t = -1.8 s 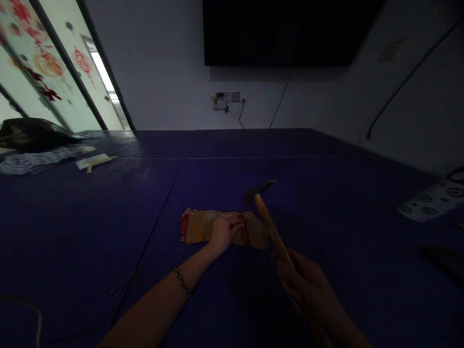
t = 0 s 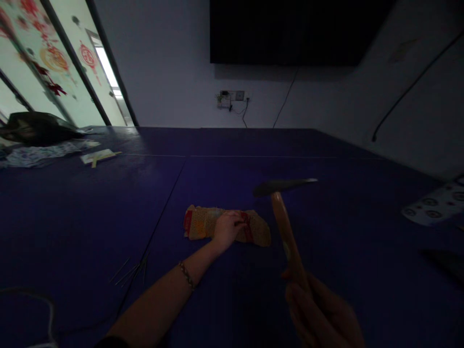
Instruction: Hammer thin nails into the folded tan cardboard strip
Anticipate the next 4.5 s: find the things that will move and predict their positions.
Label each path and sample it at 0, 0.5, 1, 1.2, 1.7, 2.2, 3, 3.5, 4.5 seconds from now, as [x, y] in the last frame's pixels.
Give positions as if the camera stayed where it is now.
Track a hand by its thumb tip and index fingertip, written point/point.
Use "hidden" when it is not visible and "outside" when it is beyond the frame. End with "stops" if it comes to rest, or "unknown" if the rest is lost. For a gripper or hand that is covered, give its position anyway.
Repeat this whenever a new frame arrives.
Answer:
wooden-handled hammer: hidden [303, 233] [299, 236] [299, 236] [300, 236] [288, 240] [276, 245] [274, 245] [266, 255]
thin metal nail: hidden hidden hidden hidden hidden [228, 229] [241, 219] stops
left hand: [246, 224]/[246, 223] [246, 226]/[242, 218] [184, 269]/[186, 271] [145, 276]/[142, 282] [141, 278]/[142, 287] [224, 234]/[227, 228] [237, 221]/[238, 225] [237, 222]/[238, 227] [239, 223]/[243, 225]

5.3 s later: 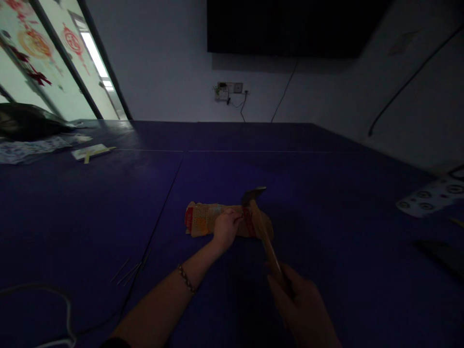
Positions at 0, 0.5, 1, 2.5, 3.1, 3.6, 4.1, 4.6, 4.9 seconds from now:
wooden-handled hammer: [269, 249] [270, 250] [265, 254] [295, 232] [286, 236] [283, 237] [281, 237] stops
thin metal nail: hidden hidden hidden hidden hidden hidden hidden [172, 235] [190, 235]
left hand: [241, 219]/[244, 219] [241, 220]/[244, 221] [241, 221]/[244, 222] [172, 267]/[181, 260] [153, 264]/[151, 252] [146, 276]/[161, 261] [159, 255]/[168, 249] [165, 235]/[160, 229] [191, 243]/[187, 235]
right hand: [267, 276]/[258, 271] [270, 276]/[263, 276] [262, 279]/[258, 279] [287, 233]/[292, 236] [281, 239]/[280, 239] [277, 240]/[276, 240] [274, 240]/[271, 240] stops

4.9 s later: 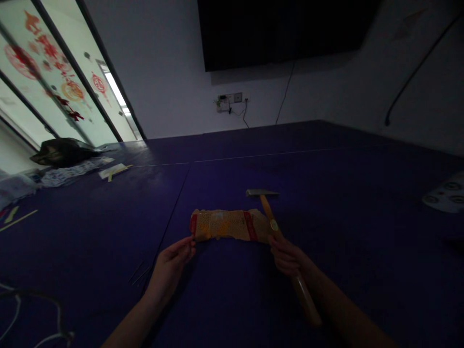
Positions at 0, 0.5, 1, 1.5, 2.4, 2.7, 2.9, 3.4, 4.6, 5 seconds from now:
wooden-handled hammer: [280, 241] [280, 240] [274, 241] [275, 242] [275, 242] [275, 242] [274, 243] [275, 243] [263, 255] [263, 254]
thin metal nail: [194, 240] [223, 221] [240, 220] stops
left hand: [193, 248]/[191, 241] [223, 224]/[225, 227] [238, 221]/[240, 221] [240, 223]/[242, 222] [238, 223]/[239, 223] [237, 223]/[239, 224] [236, 223]/[238, 223] [236, 223]/[238, 224] [238, 226]/[240, 227] [239, 225]/[241, 228]
right hand: [274, 244]/[271, 245] [273, 244]/[271, 244] [267, 241]/[268, 247] [268, 242]/[271, 249] [268, 243]/[269, 248] [268, 243]/[270, 249] [269, 243]/[270, 249] [268, 243]/[271, 249] [253, 266]/[265, 280] [256, 265]/[264, 281]

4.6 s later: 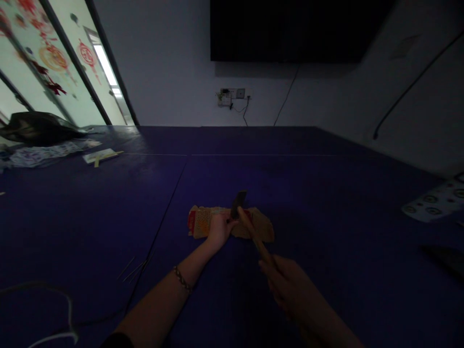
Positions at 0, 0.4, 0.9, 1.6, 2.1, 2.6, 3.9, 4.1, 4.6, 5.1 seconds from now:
wooden-handled hammer: [265, 253] [266, 253] [267, 251] [293, 244] [285, 248] [281, 249] [276, 251] [274, 251] [276, 244] [274, 246]
thin metal nail: hidden hidden hidden hidden hidden hidden [144, 248] [180, 237] [228, 216] [229, 217]
left hand: [236, 222]/[237, 224] [236, 222]/[238, 225] [237, 222]/[238, 223] [234, 230]/[236, 224] [132, 289]/[147, 273] [136, 292]/[151, 275] [146, 254]/[148, 253] [177, 238]/[178, 238] [228, 216]/[226, 216] [228, 216]/[228, 216]
right hand: [254, 264]/[266, 279] [259, 263]/[265, 279] [256, 263]/[265, 282] [290, 243]/[299, 261] [278, 253]/[288, 264] [276, 256]/[282, 265] [272, 261]/[274, 266] [270, 259]/[273, 265] [272, 246]/[273, 255] [270, 246]/[275, 258]

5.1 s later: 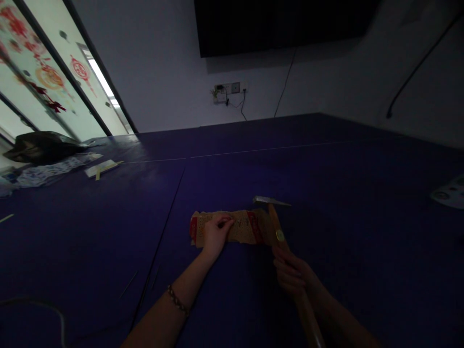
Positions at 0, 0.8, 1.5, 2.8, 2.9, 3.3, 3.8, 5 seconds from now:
wooden-handled hammer: [284, 251] [263, 258] [261, 259] [275, 253] [291, 245] [312, 247] [307, 253] [287, 250]
thin metal nail: hidden hidden hidden hidden hidden hidden [154, 248] [224, 219]
left hand: [232, 221]/[232, 221] [234, 224]/[236, 223] [234, 223]/[237, 223] [235, 225]/[235, 224] [235, 225]/[235, 223] [238, 225]/[228, 210] [149, 260]/[157, 250] [224, 219]/[227, 223]
right hand: [280, 252]/[287, 264] [258, 278]/[264, 285] [258, 282]/[264, 291] [265, 270]/[272, 280] [280, 260]/[282, 267] [310, 254]/[318, 265] [303, 261]/[315, 270] [279, 245]/[281, 258]

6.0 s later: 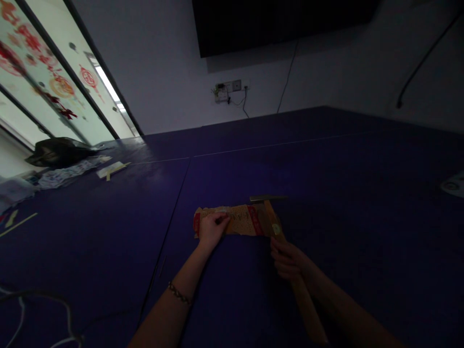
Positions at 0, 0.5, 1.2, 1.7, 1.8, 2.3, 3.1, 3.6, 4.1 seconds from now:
wooden-handled hammer: [282, 246] [281, 245] [281, 245] [281, 246] [281, 245] [281, 246] [281, 246] [261, 248] [258, 244]
right hand: [274, 240]/[277, 253] [273, 241]/[278, 253] [273, 241]/[277, 254] [273, 242]/[278, 254] [273, 241]/[277, 254] [273, 242]/[277, 255] [274, 242]/[275, 253] [248, 259]/[263, 268] [246, 257]/[255, 268]

